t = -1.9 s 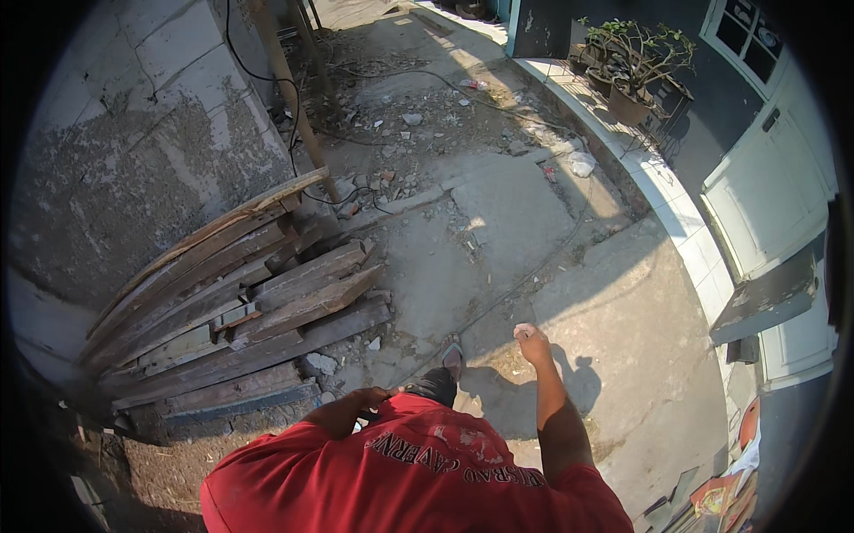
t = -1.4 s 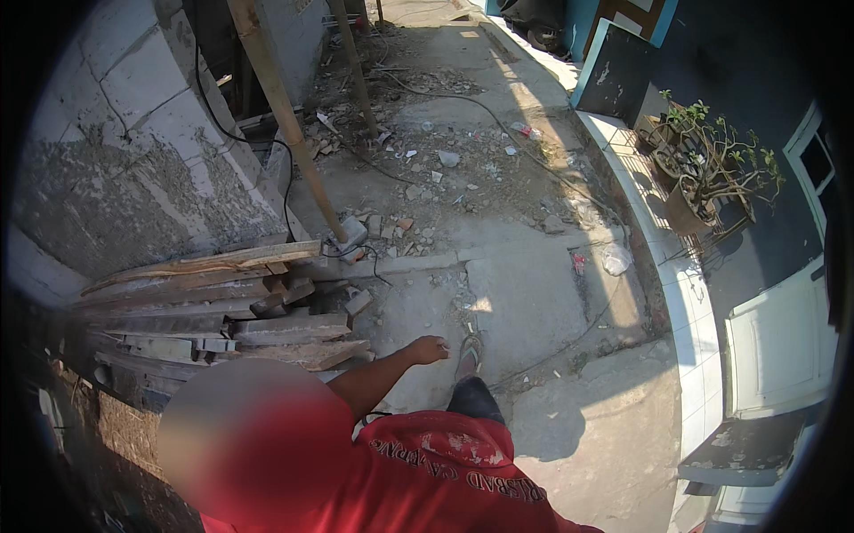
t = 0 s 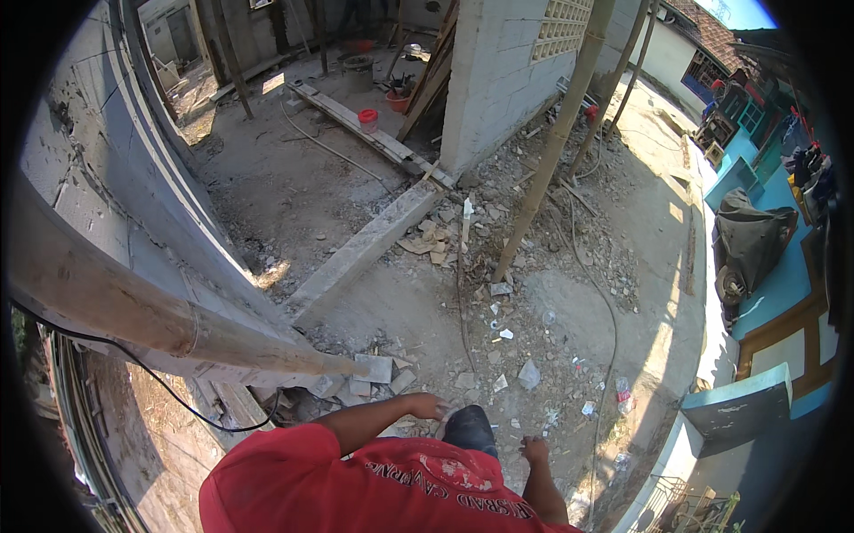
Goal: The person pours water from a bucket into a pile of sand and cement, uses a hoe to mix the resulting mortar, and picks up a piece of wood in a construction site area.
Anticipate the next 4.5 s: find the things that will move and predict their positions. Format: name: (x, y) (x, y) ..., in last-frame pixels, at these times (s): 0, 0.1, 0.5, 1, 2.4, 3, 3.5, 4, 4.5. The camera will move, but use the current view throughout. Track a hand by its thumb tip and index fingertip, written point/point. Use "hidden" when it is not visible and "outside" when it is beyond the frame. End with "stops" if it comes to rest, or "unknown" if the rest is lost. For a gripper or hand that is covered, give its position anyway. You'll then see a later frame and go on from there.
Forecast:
left hand: (444, 421)/(448, 408) (439, 402)/(443, 392) (398, 339)/(378, 335) (366, 271)/(363, 275) (277, 155)/(279, 158) (238, 162)/(239, 163) (263, 110)/(264, 116) (209, 132)/(209, 135) (217, 113)/(218, 119)
right hand: (518, 445)/(522, 440) (515, 442)/(518, 438) (503, 324)/(501, 320) (462, 230)/(466, 231) (353, 124)/(360, 129) (338, 112)/(346, 117) (303, 106)/(310, 109) (276, 91)/(281, 93) (259, 90)/(262, 91)

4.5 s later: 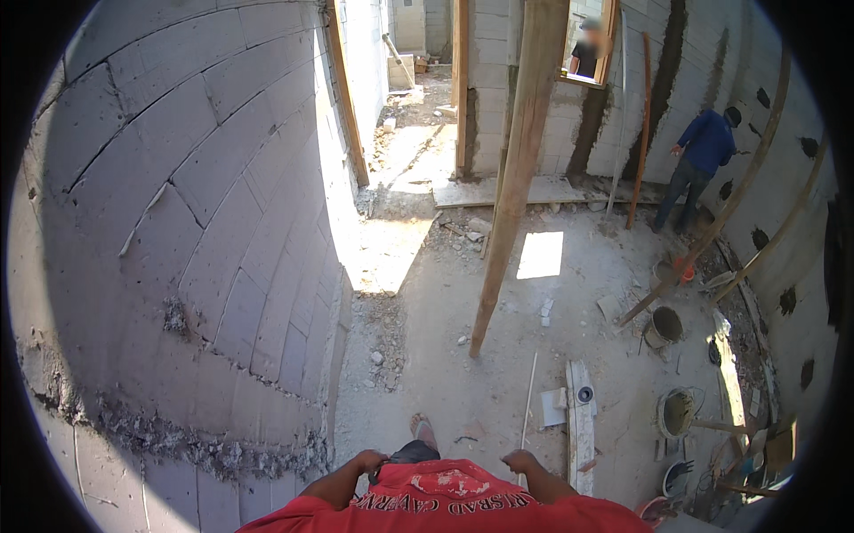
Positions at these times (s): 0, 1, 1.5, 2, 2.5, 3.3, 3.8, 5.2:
left hand: (388, 463)/(386, 460) (296, 334)/(294, 338) (317, 247)/(315, 252) (394, 126)/(395, 129) (385, 110)/(384, 115) (397, 61)/(398, 63) (368, 91)/(368, 93) (418, 55)/(417, 57)
right hand: (501, 465)/(505, 462) (375, 232)/(377, 234) (429, 212)/(435, 216) (409, 157)/(414, 163) (389, 110)/(391, 116) (406, 104)/(409, 109) (418, 72)/(420, 76) (441, 63)/(441, 64)

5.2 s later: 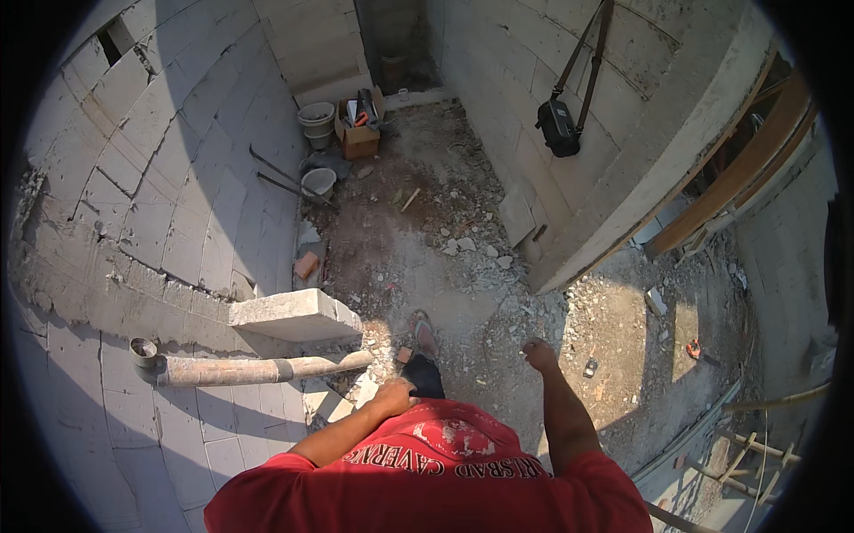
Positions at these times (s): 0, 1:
left hand: (419, 400)/(413, 388) (362, 166)/(355, 174)
right hand: (524, 353)/(525, 350) (449, 156)/(453, 158)

